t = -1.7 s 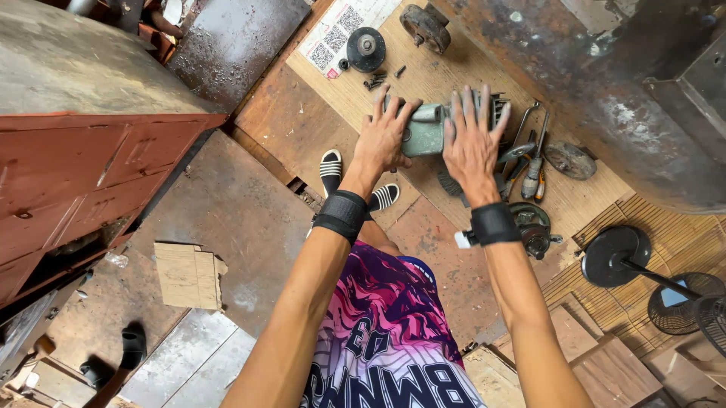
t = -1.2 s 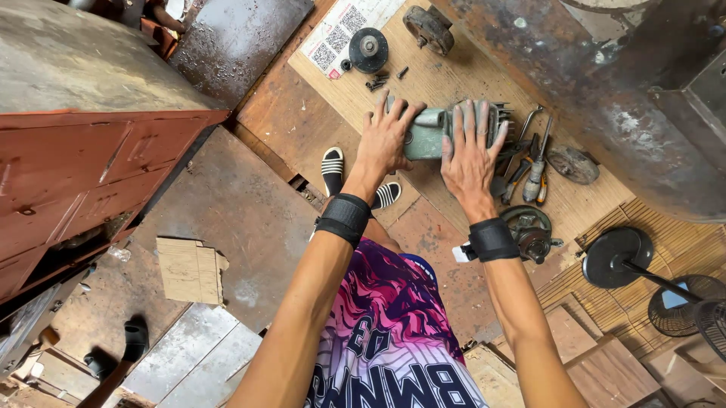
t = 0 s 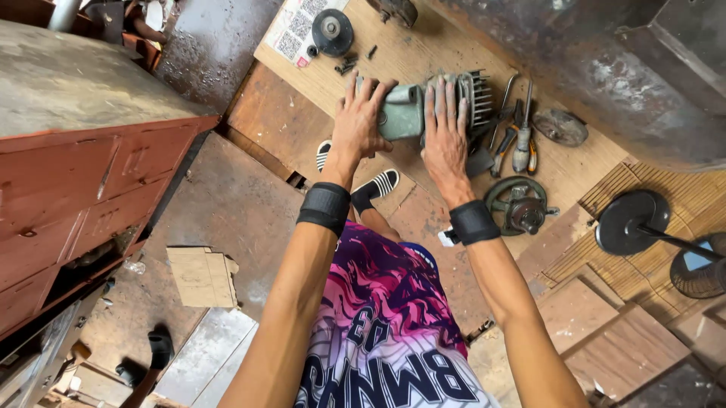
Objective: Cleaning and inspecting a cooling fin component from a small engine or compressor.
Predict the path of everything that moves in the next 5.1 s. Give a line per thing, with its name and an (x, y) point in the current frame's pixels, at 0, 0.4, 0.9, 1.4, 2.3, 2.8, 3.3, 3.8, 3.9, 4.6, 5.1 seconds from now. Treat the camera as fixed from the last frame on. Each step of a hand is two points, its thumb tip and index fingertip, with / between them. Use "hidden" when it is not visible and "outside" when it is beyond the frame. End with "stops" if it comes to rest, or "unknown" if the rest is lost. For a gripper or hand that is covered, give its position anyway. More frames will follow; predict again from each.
green finned compressor pump: (424, 109) (424, 112) (424, 113) (424, 113) (429, 114) (426, 112) (427, 111) (434, 112) (431, 111) (439, 114) (438, 117)
green-handled brush: (474, 134) (474, 134) (474, 134) (474, 134) (474, 134) (474, 134) (474, 134) (474, 134) (474, 134) (487, 162) (461, 109)
grey sandpaper piece: (447, 86) (444, 99) (439, 117) (441, 117) (454, 98) (453, 133) (453, 83) (525, 151) (522, 150) (522, 168) (522, 168)
left hand: (386, 152)/(394, 82) (383, 155)/(396, 84) (384, 156)/(393, 88) (385, 153)/(393, 89) (387, 155)/(397, 89) (390, 155)/(395, 89) (391, 152)/(398, 86) (395, 152)/(402, 88) (393, 152)/(402, 85) (413, 139)/(403, 88) (407, 155)/(409, 89)
right hand: (437, 133)/(432, 87) (425, 130)/(431, 100) (437, 159)/(428, 121) (434, 154)/(429, 119) (432, 130)/(444, 95) (435, 158)/(441, 130) (449, 115)/(451, 81) (491, 169)/(514, 150) (475, 159)/(508, 140) (476, 150)/(498, 145) (450, 106)/(455, 97)

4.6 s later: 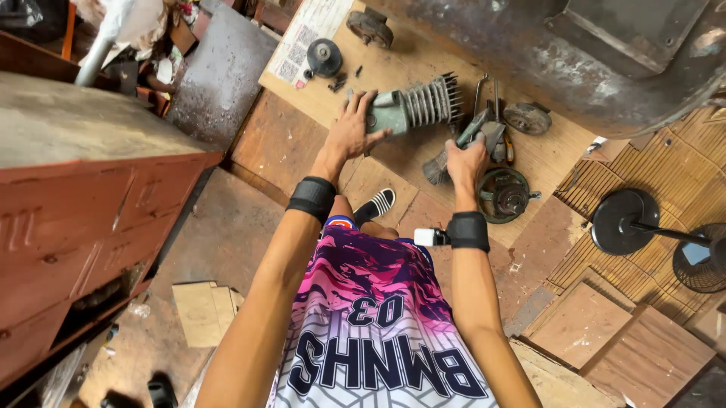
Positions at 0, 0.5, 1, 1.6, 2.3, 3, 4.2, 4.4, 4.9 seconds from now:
green finned compressor pump: (408, 109) (410, 113) (411, 115) (422, 116) (418, 118) (424, 115) (404, 100) (397, 97) (401, 91)
green-handled brush: (458, 145) (400, 78) (419, 73) (458, 129) (414, 177) (463, 151) (450, 135) (448, 87) (441, 113)
left hand: (389, 134)/(374, 91) (387, 150)/(381, 92) (385, 161)/(386, 92) (381, 166)/(372, 96) (382, 171)/(368, 100) (401, 151)/(375, 108) (367, 117)/(352, 89) (387, 130)/(358, 75) (382, 141)/(363, 69)
right hand: (452, 140)/(473, 134) (409, 94)/(413, 87) (446, 109)/(449, 105) (443, 145)/(447, 140) (405, 181)/(410, 167) (444, 150)/(458, 141) (433, 140)/(442, 134) (429, 92)/(436, 87) (421, 121)/(428, 119)

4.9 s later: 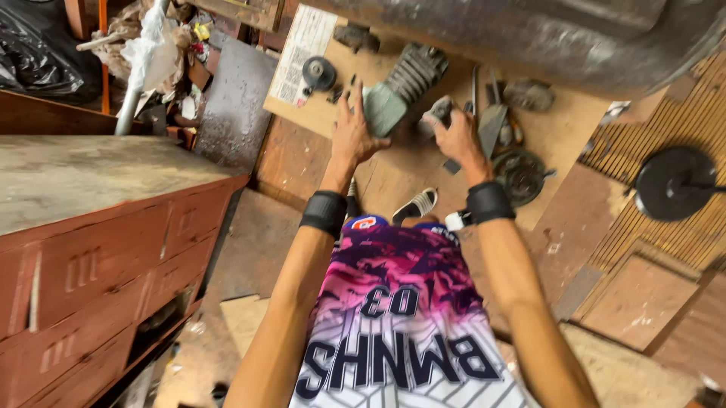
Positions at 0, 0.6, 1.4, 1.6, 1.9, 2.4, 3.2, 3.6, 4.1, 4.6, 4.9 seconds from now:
green-handled brush: (437, 114) (431, 86) (386, 69) (411, 71) (376, 61) (431, 101) (419, 74) (431, 85) (419, 71) (418, 94) (412, 99)
left hand: (389, 147)/(357, 80) (388, 138)/(351, 79) (400, 149)/(360, 99) (392, 146)/(355, 100) (391, 148)/(357, 99) (390, 142)/(355, 90) (387, 138)/(354, 90) (388, 136)/(354, 90) (387, 138)/(353, 90) (385, 137)/(351, 85) (385, 137)/(348, 78)
right hand: (423, 120)/(430, 117) (418, 80)/(424, 79) (375, 53)/(391, 73) (399, 56)/(413, 79) (361, 40)/(382, 61) (419, 82)/(432, 103) (408, 56)/(422, 78) (420, 72)/(438, 91) (412, 50)/(425, 74) (428, 77)/(422, 85) (406, 87)/(404, 90)

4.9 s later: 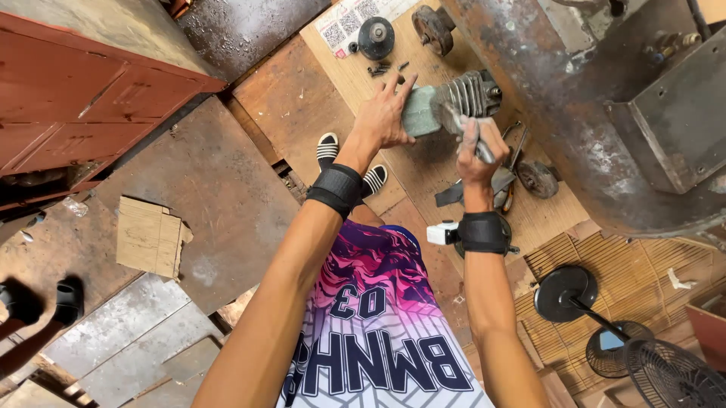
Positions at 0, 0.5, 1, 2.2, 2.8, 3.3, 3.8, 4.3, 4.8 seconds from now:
green finned compressor pump: (440, 104) (445, 103) (448, 103) (454, 106) (452, 106) (455, 105) (455, 109) (458, 108) (460, 116)
green-handled brush: (467, 134) (472, 150) (469, 160) (485, 151) (419, 167) (469, 164) (452, 184) (387, 194) (442, 180)
left hand: (410, 146)/(414, 73) (412, 144)/(417, 74) (411, 141)/(417, 72) (413, 146)/(431, 82) (407, 142)/(432, 89) (414, 144)/(434, 88) (414, 143)/(435, 89) (405, 141)/(436, 91) (399, 143)/(442, 94)
right hand: (471, 121)/(464, 121) (463, 145)/(473, 145) (455, 162)/(464, 157) (478, 148)/(486, 149) (415, 180)/(416, 171) (461, 168)/(465, 161) (444, 188)/(449, 181) (383, 201)/(386, 192) (436, 188)/(439, 181)

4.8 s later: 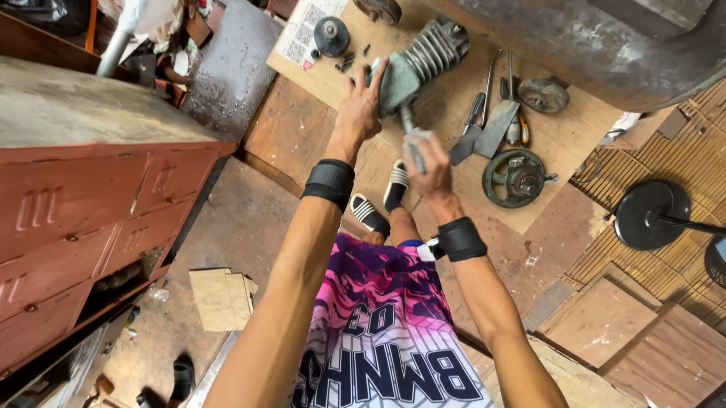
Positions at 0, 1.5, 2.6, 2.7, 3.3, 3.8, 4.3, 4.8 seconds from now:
green finned compressor pump: (413, 70) (405, 76) (397, 76) (391, 73) stops
green-handled brush: (411, 136) (479, 89) (452, 83) (446, 67) (433, 36) (449, 59) (452, 61) (453, 68)
left hand: (370, 122)/(384, 57) (378, 112)/(353, 88) (356, 83)/(348, 84) (347, 83)/(343, 86) (342, 85)/(350, 97) (354, 90)/(345, 97) (362, 95)/(339, 94) (369, 101)/(335, 87)
right hand: (408, 147)/(408, 139) (478, 84)/(480, 82) (441, 75)/(448, 76) (434, 62)/(445, 65) (423, 42)/(429, 33) (433, 59)/(440, 55) (441, 61)/(447, 57) (443, 70)/(448, 68)

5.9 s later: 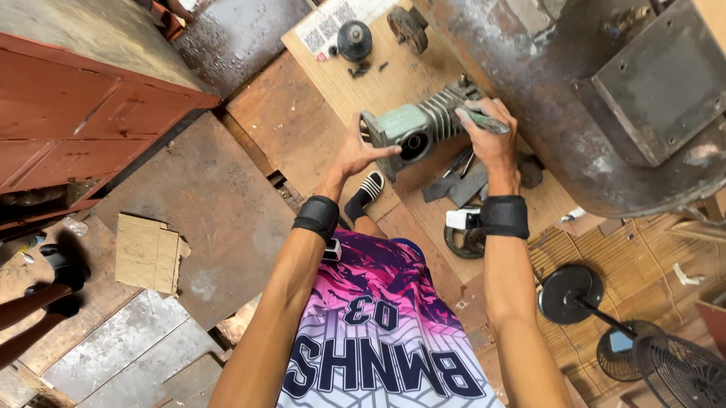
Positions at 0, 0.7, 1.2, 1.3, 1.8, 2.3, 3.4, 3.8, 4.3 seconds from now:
green-handled brush: (476, 118) (471, 142) (468, 154) (467, 152) (473, 129) (467, 150) (463, 111) (458, 158) (464, 123)
left hand: (397, 150)/(369, 116) (396, 149)/(370, 115) (395, 148)/(369, 115) (394, 144)/(365, 113) (394, 143)/(366, 108) (395, 145)/(368, 111) (394, 134)/(372, 110) stops
right hand: (458, 114)/(465, 109) (460, 134)/(466, 131) (457, 143)/(463, 140) (454, 150)/(461, 146) (451, 118)/(458, 115) (453, 142)/(458, 137) (446, 102)/(453, 99) (444, 150)/(449, 148) (444, 112)/(450, 110)

